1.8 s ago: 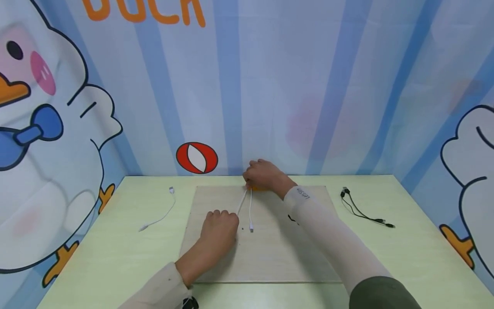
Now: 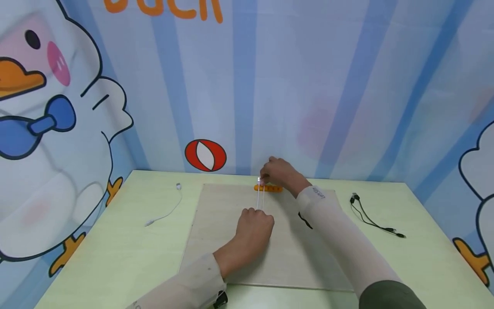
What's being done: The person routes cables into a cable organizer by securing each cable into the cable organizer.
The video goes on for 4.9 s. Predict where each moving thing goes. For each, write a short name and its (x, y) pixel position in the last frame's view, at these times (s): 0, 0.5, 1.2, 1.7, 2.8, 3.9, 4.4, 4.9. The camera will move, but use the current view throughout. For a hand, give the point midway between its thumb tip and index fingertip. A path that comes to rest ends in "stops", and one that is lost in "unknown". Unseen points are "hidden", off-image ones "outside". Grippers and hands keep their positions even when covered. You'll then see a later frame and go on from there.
left hand: (263, 221) (265, 221) (268, 224) (268, 224) (267, 225) (232, 216) (221, 214) (208, 209)
right hand: (259, 181) (259, 181) (259, 182) (258, 181) (258, 177) (234, 181) (228, 183) (224, 184)

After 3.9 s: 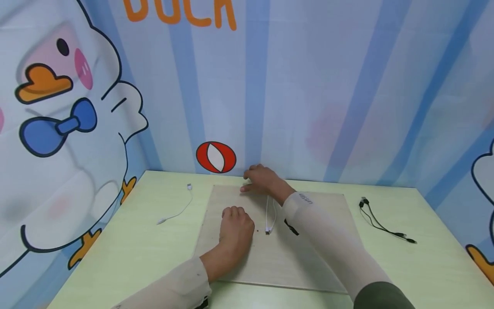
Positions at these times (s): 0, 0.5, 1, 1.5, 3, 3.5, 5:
left hand: (242, 217) (231, 214) (218, 210) (206, 207) (177, 214) (176, 215) (181, 217)
right hand: (243, 183) (238, 185) (233, 185) (230, 186) (228, 187) (224, 188) (208, 194)

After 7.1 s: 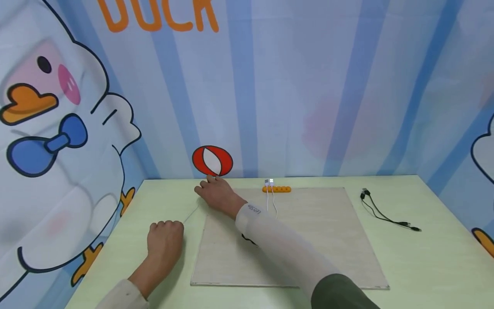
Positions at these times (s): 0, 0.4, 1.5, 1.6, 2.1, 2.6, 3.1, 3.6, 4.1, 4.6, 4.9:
white USB cable: (189, 216) (196, 213) (214, 207) (217, 208) (227, 206) (235, 205) (242, 203) (249, 202) (253, 202) (258, 201) (267, 200)
left hand: (179, 227) (184, 224) (202, 223) (204, 223) (215, 221) (223, 222) (229, 220) (236, 217) (241, 218) (248, 218) (259, 218)
right hand: (206, 190) (211, 187) (228, 185) (230, 186) (240, 186) (246, 185) (252, 185) (258, 184) (263, 183) (268, 181) (271, 181)

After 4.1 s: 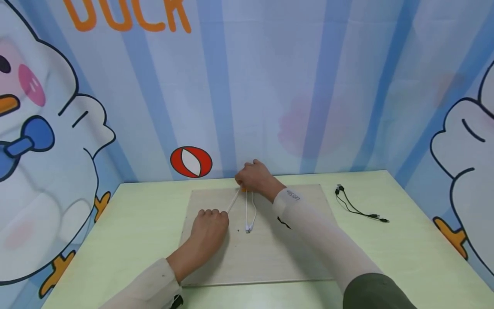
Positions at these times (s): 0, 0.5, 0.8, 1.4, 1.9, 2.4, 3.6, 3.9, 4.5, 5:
left hand: (221, 218) (228, 217) (239, 217) (251, 216) (258, 220) stops
right hand: (243, 183) (248, 180) (251, 180) (257, 179) (257, 181) (253, 180) (252, 175) (254, 180) stops

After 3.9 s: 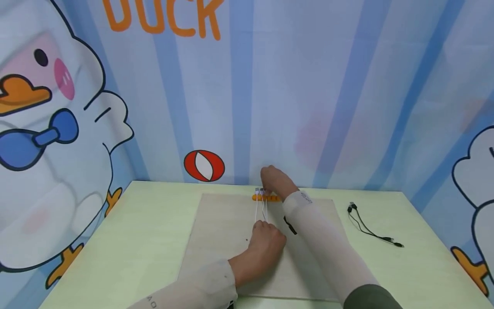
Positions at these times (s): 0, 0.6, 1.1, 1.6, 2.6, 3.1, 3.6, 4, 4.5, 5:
left hand: (269, 233) (269, 235) (268, 233) (269, 230) (273, 210) (282, 206) (292, 206) (299, 208) (310, 210) (317, 212)
right hand: (264, 189) (261, 188) (261, 189) (265, 188) (284, 189) (293, 193) (303, 202) (311, 208) (319, 213) (330, 218)

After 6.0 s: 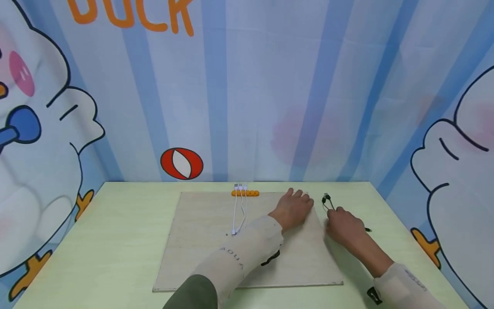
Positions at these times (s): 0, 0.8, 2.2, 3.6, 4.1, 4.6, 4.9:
black USB cable: (326, 208) (333, 212) (334, 212) (308, 211) (297, 209) (287, 211) (281, 211)
left hand: (303, 201) (317, 208) (319, 206) (294, 198) (282, 197) (274, 195) (271, 191)
right hand: (324, 217) (328, 214) (332, 214) (318, 214) (314, 215) (304, 215) (301, 216)

